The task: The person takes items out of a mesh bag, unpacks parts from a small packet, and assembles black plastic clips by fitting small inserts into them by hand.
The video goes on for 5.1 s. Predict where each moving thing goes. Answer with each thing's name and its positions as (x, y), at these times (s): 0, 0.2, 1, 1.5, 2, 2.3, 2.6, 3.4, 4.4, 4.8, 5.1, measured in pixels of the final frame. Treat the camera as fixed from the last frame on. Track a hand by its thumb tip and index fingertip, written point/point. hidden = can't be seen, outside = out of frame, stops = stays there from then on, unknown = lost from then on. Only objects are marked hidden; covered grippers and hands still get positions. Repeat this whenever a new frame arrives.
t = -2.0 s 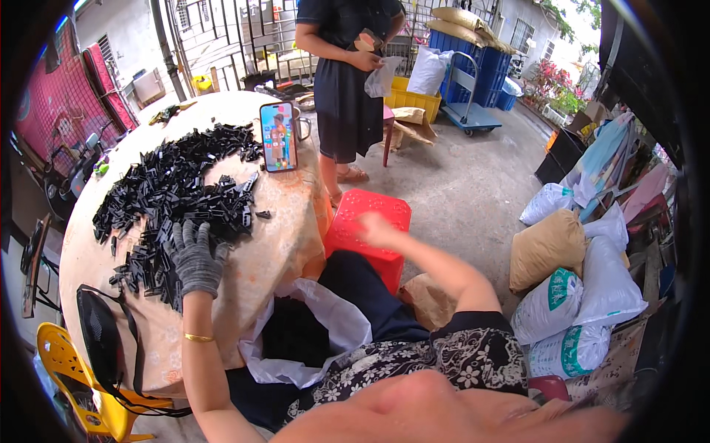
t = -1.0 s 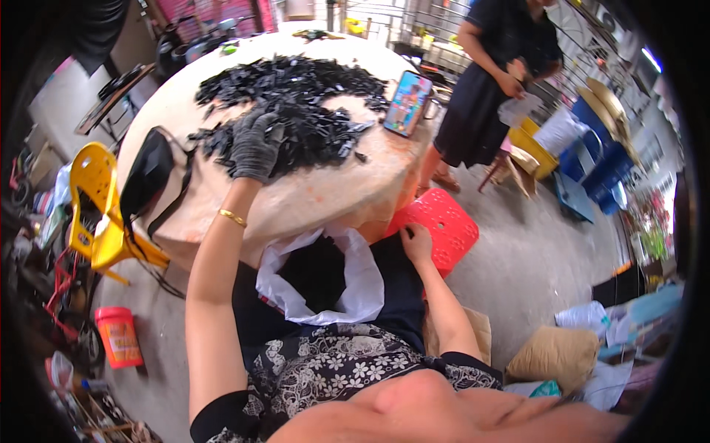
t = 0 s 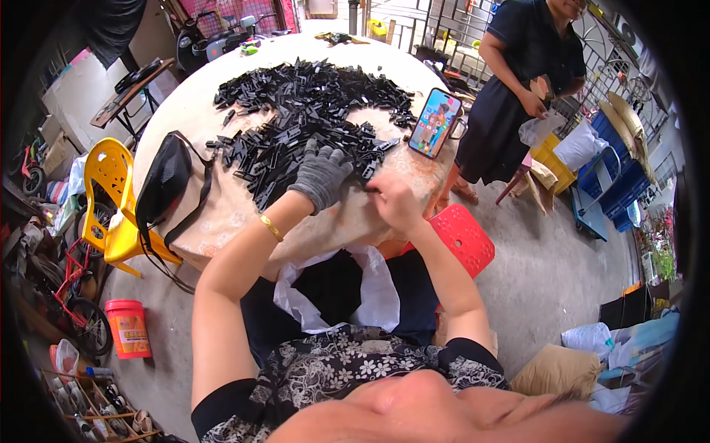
black plastic clip: hidden hidden hidden hidden (339, 200) (335, 207) (333, 211) (340, 212) (340, 202) (330, 234) hidden
small black insert: (373, 189) (361, 193) (384, 191) (401, 190) (357, 198) (351, 206) (347, 209) hidden hidden hidden hidden
left hand: (344, 187)/(347, 168) (340, 191)/(337, 171) (326, 166)/(327, 148) (340, 194)/(346, 174) (333, 206)/(336, 195) (333, 211)/(333, 203) (329, 214)/(329, 208) (338, 218)/(333, 210) (328, 230)/(342, 195) (324, 245)/(332, 231) (338, 275)/(343, 257)
right hand: (375, 194)/(373, 187) (363, 198)/(361, 190) (512, 166)/(518, 161) (406, 191)/(404, 183) (360, 208)/(357, 199) (356, 213)/(355, 203) (355, 214)/(354, 206) (350, 216)/(349, 205) (339, 222)/(335, 210) (340, 238)/(338, 233) (378, 178)/(372, 167)

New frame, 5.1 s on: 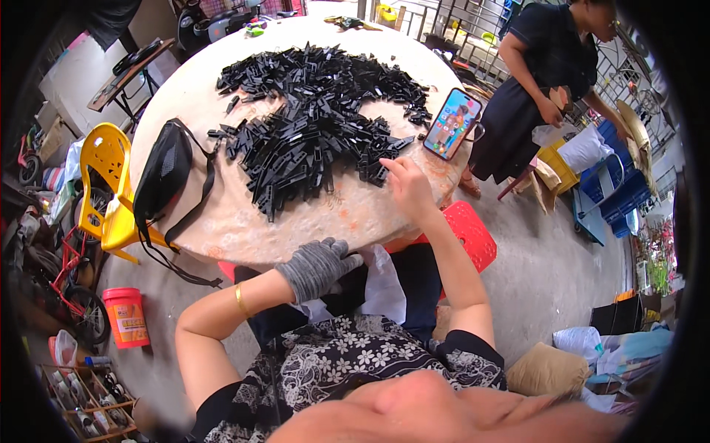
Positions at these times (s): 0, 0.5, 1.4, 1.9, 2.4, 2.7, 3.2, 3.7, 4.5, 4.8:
black plastic clip: hidden hidden hidden hidden (345, 178) (344, 202) (333, 221) stops
small black insert: hidden (384, 159) (587, 221) (501, 172) (352, 218) (357, 216) (347, 222) stops
left hand: (347, 278)/(352, 259) (371, 178)/(367, 162) (338, 175)/(340, 162) (333, 175)/(339, 161) (341, 188)/(341, 174) (336, 207)/(341, 194) (328, 230)/(327, 217) (336, 235)/(336, 215) (325, 234)/(325, 220) (330, 233)/(326, 222)
right hand: (390, 178)/(385, 166) (385, 164)/(385, 156) (584, 223)/(593, 219) (509, 180)/(507, 166) (356, 224)/(355, 216) (362, 224)/(360, 213) (356, 225)/(348, 216) (352, 225)/(345, 213) (351, 227)/(349, 218) (351, 227)/(349, 219)

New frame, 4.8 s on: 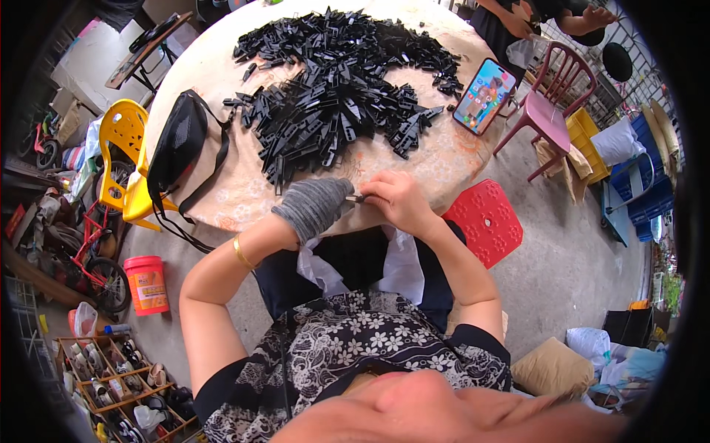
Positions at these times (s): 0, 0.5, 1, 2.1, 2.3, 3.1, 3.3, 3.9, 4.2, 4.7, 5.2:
black plastic clip: hidden hidden hidden hidden (375, 116) (339, 183) (344, 196) (346, 199) (348, 201) (353, 204) (359, 208)
small black insert: hidden hidden hidden (394, 145) (393, 158) (367, 191) (364, 194) (361, 197) (361, 199) hidden hidden
left hand: (347, 206)/(344, 194) (357, 205)/(348, 194) (358, 200)/(356, 193) (370, 121)/(372, 117) (372, 117)/(376, 110) (339, 197)/(343, 172) (342, 208)/(335, 194) (341, 211)/(340, 196) (344, 210)/(338, 199) (354, 205)/(347, 197) (357, 217)/(368, 182)
right hand: (370, 200)/(368, 193) (370, 205)/(368, 195) (377, 207)/(376, 199) (400, 153)/(400, 144) (392, 165)/(394, 153) (371, 198)/(373, 189) (371, 198)/(371, 189) (369, 201)/(369, 192) (367, 203)/(368, 195) (365, 208)/(365, 197) (371, 215)/(368, 203)

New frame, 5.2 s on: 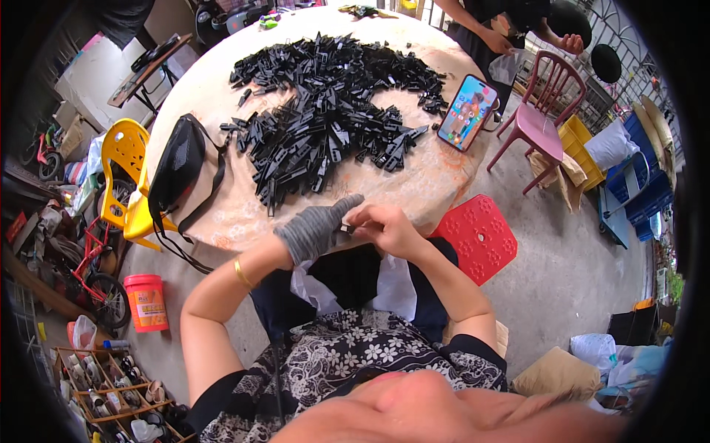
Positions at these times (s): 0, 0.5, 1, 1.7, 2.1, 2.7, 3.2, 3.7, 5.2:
black plastic clip: (346, 227) (359, 255) hidden hidden hidden hidden hidden hidden hidden
black plastic clip: hidden hidden hidden (334, 195) (334, 209) (333, 221) (350, 217) (348, 216) hidden
small black insert: hidden hidden (408, 137) (357, 201) (349, 207) (347, 218) hidden hidden hidden
left hand: (345, 236)/(355, 202) (352, 195)/(338, 169) (318, 147)/(314, 146) (326, 197)/(328, 207) (331, 223)/(328, 204) (327, 229)/(326, 218) (342, 222)/(335, 215) (337, 222)/(335, 215) (329, 174)/(323, 167)
right hand: (358, 234)/(354, 222) (365, 248)/(365, 236) (409, 142)/(404, 132) (350, 214)/(346, 195) (345, 218)/(341, 208) (351, 223)/(351, 215) (357, 222)/(356, 212) (357, 224)/(355, 216) (409, 180)/(405, 169)

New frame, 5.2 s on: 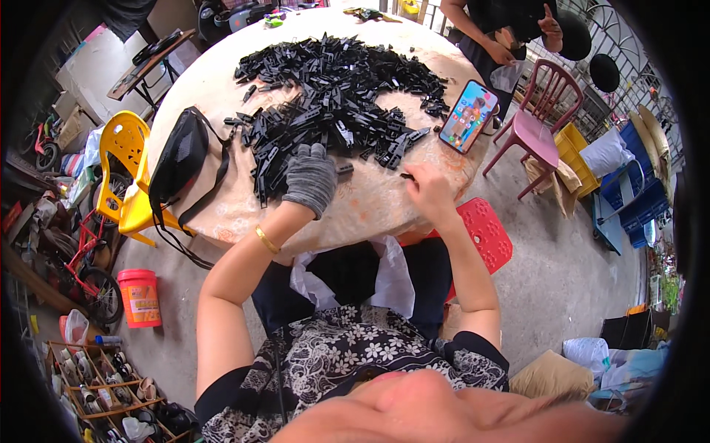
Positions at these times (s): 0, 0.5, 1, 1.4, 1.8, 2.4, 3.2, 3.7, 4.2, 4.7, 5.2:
black plastic clip: (342, 169) (348, 178) (367, 192) (358, 177) (350, 196) (338, 214) (343, 211) hidden hidden hidden hidden
small black insert: (406, 176) (358, 191) (386, 189) (381, 190) (360, 193) (350, 211) hidden hidden hidden hidden hidden
small black insert: hidden hidden hidden hidden hidden hidden hidden hidden hidden (383, 161) (374, 176)
left hand: (333, 172)/(327, 166) (339, 180)/(342, 166) (372, 194)/(352, 182) (349, 186)/(355, 173) (339, 210)/(341, 191) (328, 222)/(328, 211) (339, 216)/(330, 209) (345, 266)/(358, 233) (342, 280)/(347, 269) (350, 271)/(355, 254) (328, 190)/(321, 181)
right hand: (410, 181)/(407, 170) (362, 200)/(357, 193) (388, 196)/(387, 187) (388, 197)/(384, 188) (362, 200)/(355, 190) (354, 216)/(353, 209) (351, 219)/(353, 211) (349, 260)/(346, 256) (358, 274)/(360, 263) (383, 168)/(386, 163) (379, 183)/(378, 176)

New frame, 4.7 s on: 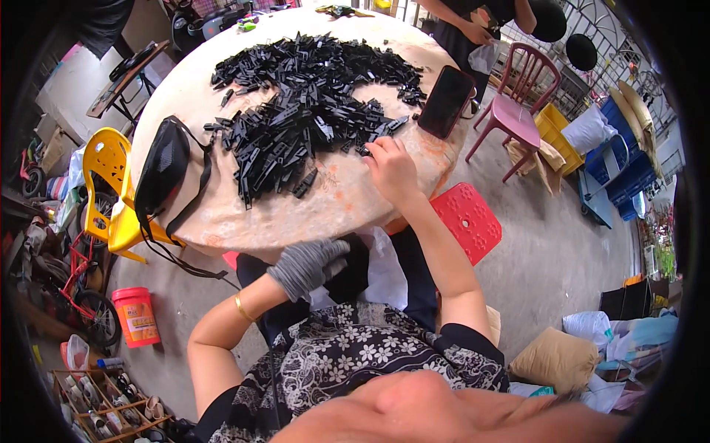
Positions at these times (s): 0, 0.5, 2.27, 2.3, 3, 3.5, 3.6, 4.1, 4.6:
brown paper sack: hidden hidden (479, 355) (462, 342) (461, 346) (463, 346) (464, 344) (477, 335) hidden
black plastic clip: (305, 183) (314, 179) (324, 196) (309, 194) (311, 196) (312, 199) (311, 200) (317, 203) (313, 210)
small black insert: (365, 152) (357, 167) (339, 201) (339, 201) (339, 201) (339, 201) (339, 201) (339, 201) (332, 207)
left hand: (342, 266)/(345, 248) (312, 186)/(305, 177) (303, 200)/(303, 188) (300, 200)/(301, 188) (303, 200)/(302, 187) (301, 206)/(304, 193) (300, 207)/(303, 192) (311, 212)/(312, 197) (310, 223)/(304, 206)
right hand: (366, 159)/(369, 153) (363, 174)/(362, 167) (457, 293)/(460, 289) (461, 307)/(464, 304) (461, 367)/(461, 373) (462, 353)/(459, 354) (460, 345)/(458, 348) (457, 233)/(459, 226) (341, 211)/(335, 200)

